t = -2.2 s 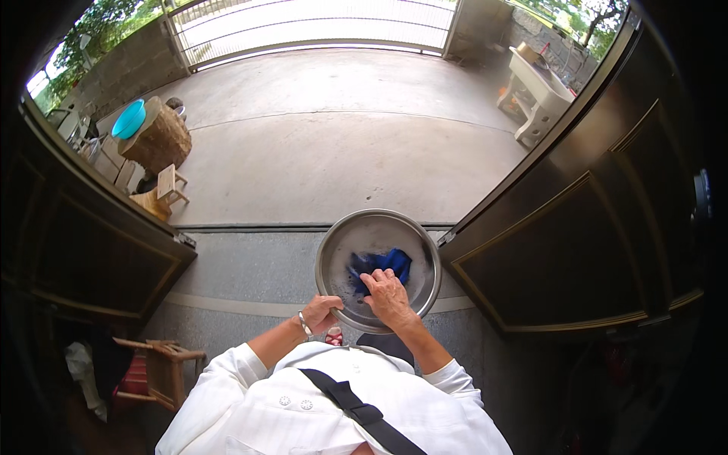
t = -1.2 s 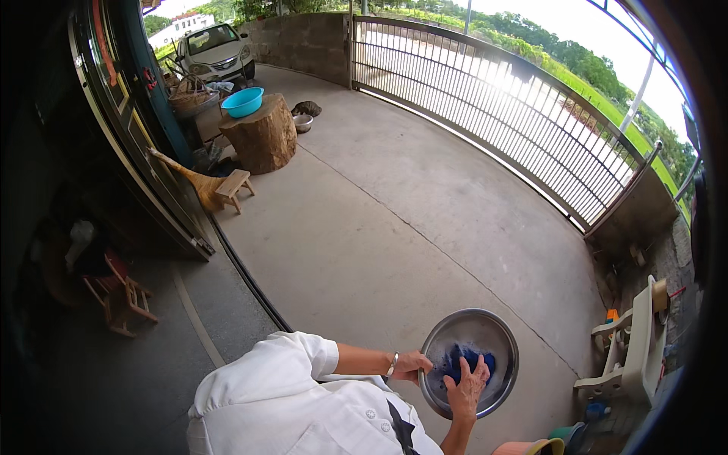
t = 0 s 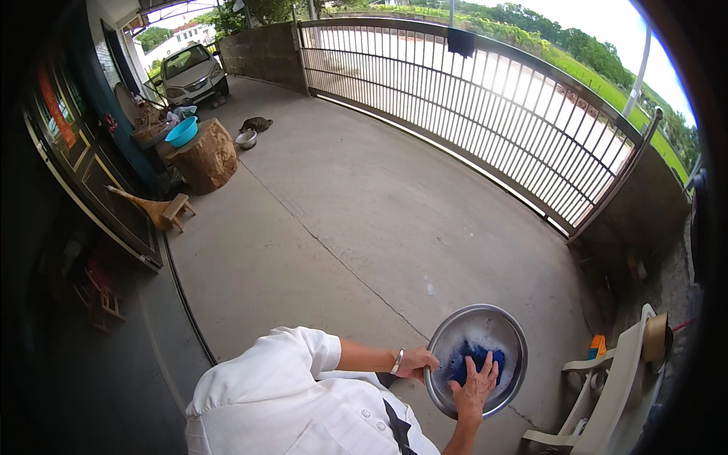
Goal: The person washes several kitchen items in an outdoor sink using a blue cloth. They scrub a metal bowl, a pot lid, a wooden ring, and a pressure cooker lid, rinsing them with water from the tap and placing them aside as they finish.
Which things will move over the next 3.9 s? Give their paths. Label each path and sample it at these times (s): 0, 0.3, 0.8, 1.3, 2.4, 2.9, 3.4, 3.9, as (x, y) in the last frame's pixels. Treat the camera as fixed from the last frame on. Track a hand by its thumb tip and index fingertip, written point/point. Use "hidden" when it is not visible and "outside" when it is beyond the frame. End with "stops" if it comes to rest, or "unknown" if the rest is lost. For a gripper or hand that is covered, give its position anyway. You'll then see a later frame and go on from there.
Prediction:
stainless steel bowl: (475, 361) (522, 359) (596, 377) (638, 403) (589, 453) (589, 451) (581, 454) (605, 445)
blue cloth: (475, 363) (527, 359) (596, 382) (637, 403) (590, 452) (590, 450) (581, 454) (605, 444)
black and gold inner pot: (656, 338) (656, 338) (656, 338) (656, 338) (656, 338) (659, 337) (660, 337) (665, 369)
left hand: (435, 367)/(434, 366) (489, 357)/(496, 358) (585, 365)/(586, 367) (640, 382)/(638, 385) (660, 352)/(651, 358) (666, 328)/(653, 330) (659, 328)/(653, 334) (664, 354)/(664, 357)
right hand: (453, 386)/(469, 359) (516, 371)/(526, 358) (610, 394)/(629, 390) (624, 434)/(625, 434) outside outside outside (596, 454)/outside

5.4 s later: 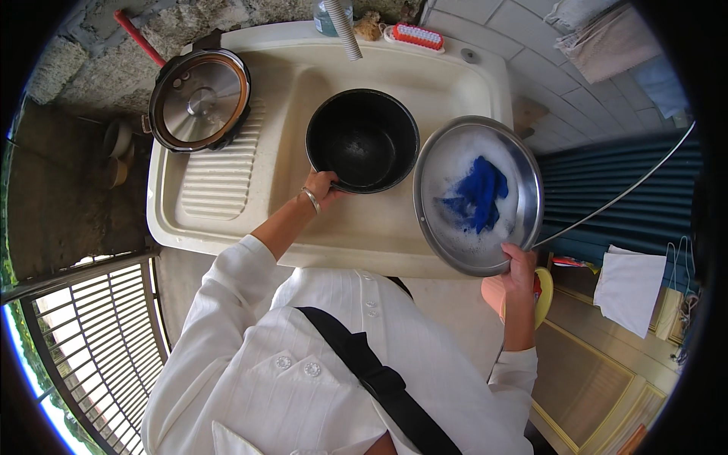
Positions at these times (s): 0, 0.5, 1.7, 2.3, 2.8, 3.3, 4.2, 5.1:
stainless steel bowl: (478, 196) (460, 173) (356, 145) (352, 136) (350, 131) (347, 128) (375, 160) (338, 131)
blue cloth: (478, 195) (460, 171) (359, 167) (358, 156) (356, 154) (348, 162) (385, 137) (372, 148)
black and gold inner pot: (362, 141) (407, 131) stops
left hand: (336, 176)/(340, 167) (356, 160)/(339, 146) (311, 169)/(327, 172) (317, 190)/(316, 177) (315, 182)/(318, 178) (311, 188)/(313, 182) (335, 200)/(335, 198) (313, 140)/(289, 91)
right hand: (505, 244)/(506, 233) (489, 220)/(490, 213) (386, 206)/(386, 194) (375, 196)/(377, 198) (386, 187)/(387, 188) (385, 182)/(389, 184) (339, 149)/(344, 130) (334, 197)/(335, 168)

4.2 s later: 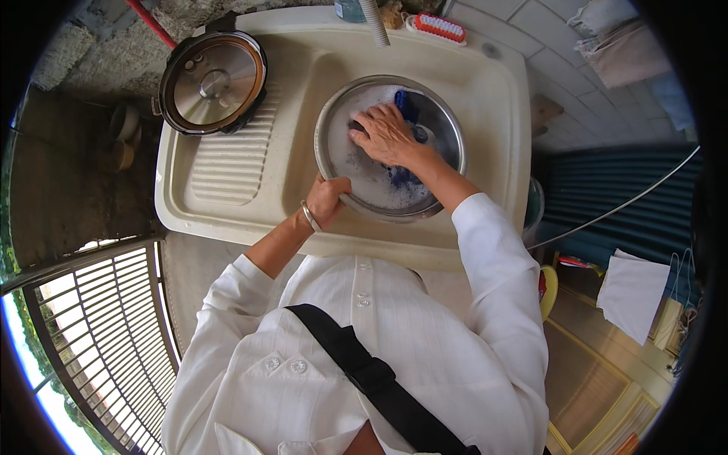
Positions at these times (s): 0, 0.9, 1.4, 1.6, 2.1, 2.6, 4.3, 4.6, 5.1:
stainless steel bowl: (390, 148) (356, 116) (384, 142) (396, 137) (396, 121) (334, 147) (374, 157) (369, 147) (365, 142)
blue cloth: (400, 125) (390, 135) hidden hidden hidden (399, 119) (354, 89) (340, 83) (328, 77)
left hand: (348, 187)/(349, 185) (328, 124)/(304, 74) (380, 115)/(374, 77) (379, 91)/(361, 103) (343, 114)/(343, 129) (273, 177)/(286, 164) (351, 164)/(362, 120) (340, 151)/(351, 111) (318, 100)/(328, 104)
right hand: (354, 135)/(359, 117) (347, 183)/(349, 154) (407, 146)/(409, 160) (442, 112)/(444, 114) (466, 112)/(458, 106) (394, 161)/(387, 151) (341, 120)/(334, 98) (348, 84)/(344, 71) (332, 80)/(332, 68)

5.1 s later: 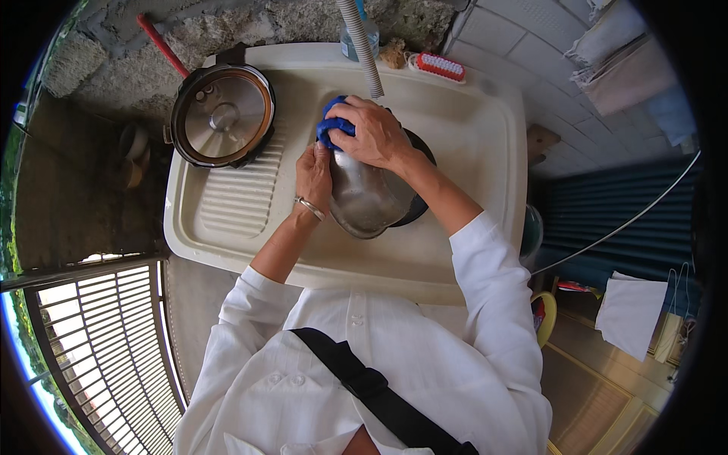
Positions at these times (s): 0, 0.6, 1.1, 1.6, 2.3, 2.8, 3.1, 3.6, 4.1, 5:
stainless steel bowl: (367, 185) (351, 171) (343, 132) (344, 164) (331, 163) (317, 159) (325, 156) (361, 196) (370, 181) (383, 162)
blue cloth: (334, 123) (416, 157) (375, 187) (371, 126) (395, 158) (374, 205) (388, 203) (337, 127) (345, 120) (449, 120)
left hand: (324, 144)/(334, 147) (297, 159)/(312, 167) (305, 155)/(318, 151) (299, 162)/(311, 155) (282, 163)/(295, 157) (261, 165)/(283, 160) (254, 167)/(293, 153) (322, 169)/(344, 169) (331, 174)/(345, 182) (313, 154)/(321, 171)
right hand: (338, 126)/(338, 113) (417, 139)/(405, 141) (367, 192)/(389, 172) (372, 130)/(372, 114) (394, 149)/(398, 139) (379, 206)/(377, 199) (401, 206)/(393, 188) (329, 148)/(333, 116) (343, 143)/(342, 106) (434, 121)/(435, 101)

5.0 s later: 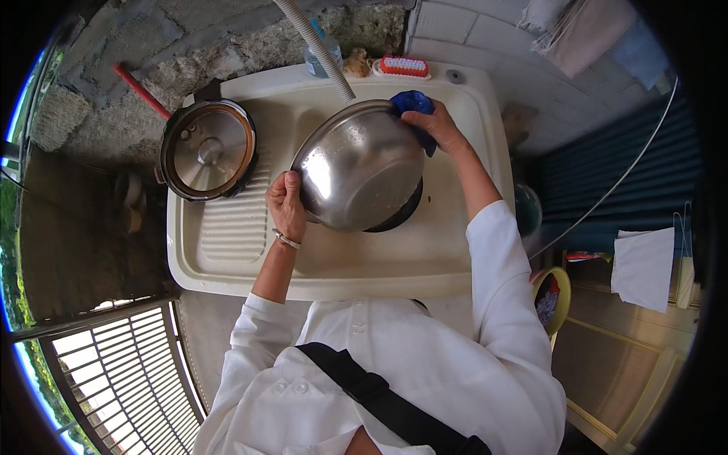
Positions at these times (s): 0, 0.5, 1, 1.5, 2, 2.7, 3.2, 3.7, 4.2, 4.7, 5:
stainless steel bowl: (359, 166) (357, 169) (342, 146) (302, 217) (216, 250) (211, 258) (212, 261) (208, 261) (199, 259) stops
blue cloth: (415, 115) (393, 102) (380, 210) hidden hidden hidden hidden hidden hidden hidden hidden
tan sealing ring: (208, 150) (208, 150) (208, 150) (208, 150) (208, 150) (213, 149) (189, 158) (275, 156) (359, 179) (335, 196) (338, 190)
left hand: (294, 171)/(304, 185) (307, 135)/(310, 145) (273, 162)/(292, 172) (278, 243)/(258, 229) (232, 289)/(216, 285) (225, 308)/(214, 303) (218, 313)/(215, 308) (203, 308)/(205, 304) (215, 311)/(198, 283) (323, 206)/(335, 205) (326, 194)/(330, 196)
right hand: (400, 118)/(399, 100) (380, 114)/(381, 98) (395, 162)/(389, 161) (376, 161)/(371, 169) (254, 177)/(253, 173) (230, 183)/(231, 179) (192, 143)/(207, 153) (284, 101)/(306, 118) (376, 170)/(379, 185) (363, 212)/(348, 205) (382, 198)/(373, 191)

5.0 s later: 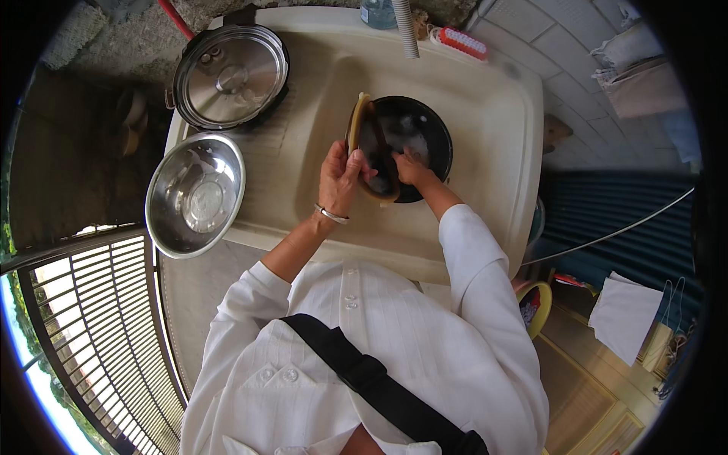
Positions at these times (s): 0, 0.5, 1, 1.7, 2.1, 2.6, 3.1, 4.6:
blue cloth: hidden (398, 155) (415, 165) hidden hidden hidden hidden hidden
tan sealing ring: (373, 149) (363, 139) (394, 115) (391, 133) (378, 133) (380, 136) (372, 149) (358, 165)
left hand: (358, 150)/(360, 152) (343, 139)/(350, 140) (370, 124)/(376, 124) (389, 152)/(388, 142) (374, 139)/(378, 148) (382, 153)/(378, 161) (374, 169)/(371, 175) (341, 130)/(351, 145)
right hand: (403, 166)/(394, 157) (403, 160)/(400, 151) (411, 168)/(416, 157) (369, 162)/(365, 163) (358, 169)/(354, 170) (355, 174)/(355, 177) (347, 194)/(345, 195) (364, 181)/(360, 169)

